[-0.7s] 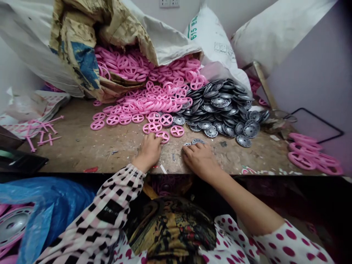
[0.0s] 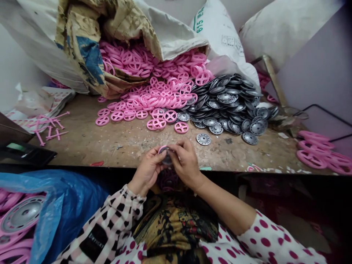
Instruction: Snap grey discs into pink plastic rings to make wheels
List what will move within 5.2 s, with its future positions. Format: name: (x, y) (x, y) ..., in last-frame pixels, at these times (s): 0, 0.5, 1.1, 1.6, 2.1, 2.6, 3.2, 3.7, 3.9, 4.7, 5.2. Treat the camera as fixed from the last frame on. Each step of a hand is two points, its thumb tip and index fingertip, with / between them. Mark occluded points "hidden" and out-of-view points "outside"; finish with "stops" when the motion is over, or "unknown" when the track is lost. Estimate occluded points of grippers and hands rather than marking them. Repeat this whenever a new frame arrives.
pink spoked ring: (164, 153) (167, 158) (166, 157) (169, 178) hidden hidden hidden hidden hidden hidden hidden
grey disc: (167, 156) (166, 161) (166, 159) (170, 179) hidden hidden hidden hidden hidden hidden hidden
grey disc: (203, 139) (203, 139) (203, 139) (203, 139) (202, 137) (186, 145) (160, 152) (162, 155) (166, 159) (167, 166) (171, 179)
pink spoked ring: (159, 123) (159, 123) (159, 123) (159, 123) (160, 122) (163, 150) (159, 154) (163, 152) (166, 156) (167, 162) (170, 175)
left hand: (167, 151)/(165, 148) (167, 153)/(165, 155) (161, 155)/(165, 151) (159, 158)/(162, 152) (157, 128)/(158, 126) (160, 158)/(160, 155) (163, 159)/(156, 148) (162, 159)/(160, 151) (165, 161)/(162, 157) (167, 164)/(169, 158) (169, 171)/(172, 165)
right hand: (171, 150)/(166, 146) (168, 159)/(167, 154) (170, 159)/(170, 146) (170, 177)/(166, 170) (203, 139)/(202, 136) (185, 140)/(186, 138) (162, 148)/(160, 144) (164, 154)/(164, 149) (166, 159)/(165, 155) (171, 166)/(172, 157) (171, 173)/(168, 168)

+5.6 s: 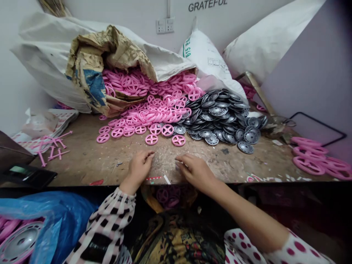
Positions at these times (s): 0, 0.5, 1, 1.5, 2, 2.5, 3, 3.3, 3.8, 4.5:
pink spoked ring: (151, 139) (157, 147) (161, 164) (161, 166) (161, 174) (166, 177) (165, 179) (171, 185) (160, 175) (171, 184)
grey disc: hidden hidden hidden (181, 149) (163, 174) (165, 178) (165, 181) (171, 186) (160, 176) (172, 190)
pink spoked ring: (178, 140) (172, 154) (175, 162) stops
left hand: (152, 155)/(155, 153) (157, 151)/(157, 151) (163, 171)/(163, 172) (159, 170)/(161, 170) (158, 168)/(157, 171) (162, 173)/(165, 170) (166, 178)/(168, 172) (170, 180)/(170, 174) (155, 169)/(162, 169) (169, 179)/(174, 181)
right hand: (179, 164)/(174, 161) (171, 159)/(169, 155) (176, 139)/(176, 134) (180, 152)/(179, 146) (163, 182)/(157, 168) (165, 178)/(160, 164) (167, 178)/(161, 173) (168, 174)/(163, 171) (165, 175)/(166, 155) (168, 179)/(161, 179)

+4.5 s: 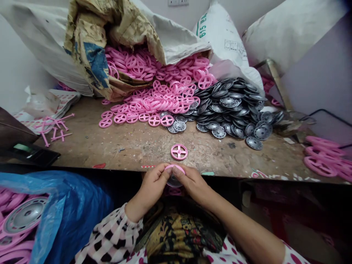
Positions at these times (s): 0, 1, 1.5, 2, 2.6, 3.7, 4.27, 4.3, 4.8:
pink spoked ring: (167, 120) (167, 120) (167, 120) (165, 120) (165, 157) stops
pink spoked ring: (155, 120) (155, 120) (155, 120) (153, 120) (150, 134) stops
left hand: (172, 168)/(177, 170) (148, 150)/(149, 151) (151, 153)/(153, 151) stops
right hand: (172, 167)/(163, 167) (176, 200)/(169, 186) (172, 137)/(170, 129) (156, 130)/(156, 122) (162, 124)/(162, 113) (158, 128)/(161, 119) (160, 140)/(159, 127) stops

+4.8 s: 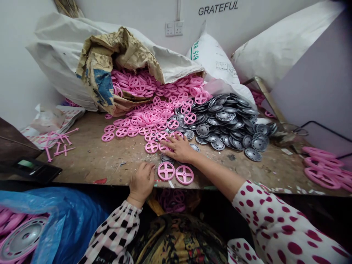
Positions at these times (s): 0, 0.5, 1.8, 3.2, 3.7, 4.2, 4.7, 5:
pink spoked ring: (184, 175) (184, 175) (184, 175) (184, 175) (184, 175) (184, 175) (185, 176) (179, 188)
pink spoked ring: (166, 171) (166, 171) (166, 171) (157, 169) (174, 199) (187, 203) hidden hidden
grey disc: hidden hidden (184, 154) (157, 171) (174, 203) (187, 207) hidden hidden
left hand: (153, 168)/(155, 167) (153, 168)/(155, 167) (154, 167)/(155, 167) (156, 175)/(156, 168) (173, 203)/(176, 199) (180, 211)/(185, 201) (180, 204)/(184, 200) (171, 195)/(178, 184)
right hand: (162, 152)/(160, 141) (178, 147)/(175, 140) (184, 152)/(186, 150) (160, 174)/(156, 167) (176, 198)/(173, 197) (186, 203)/(185, 203) (189, 187)/(187, 186) (181, 196)/(178, 195)

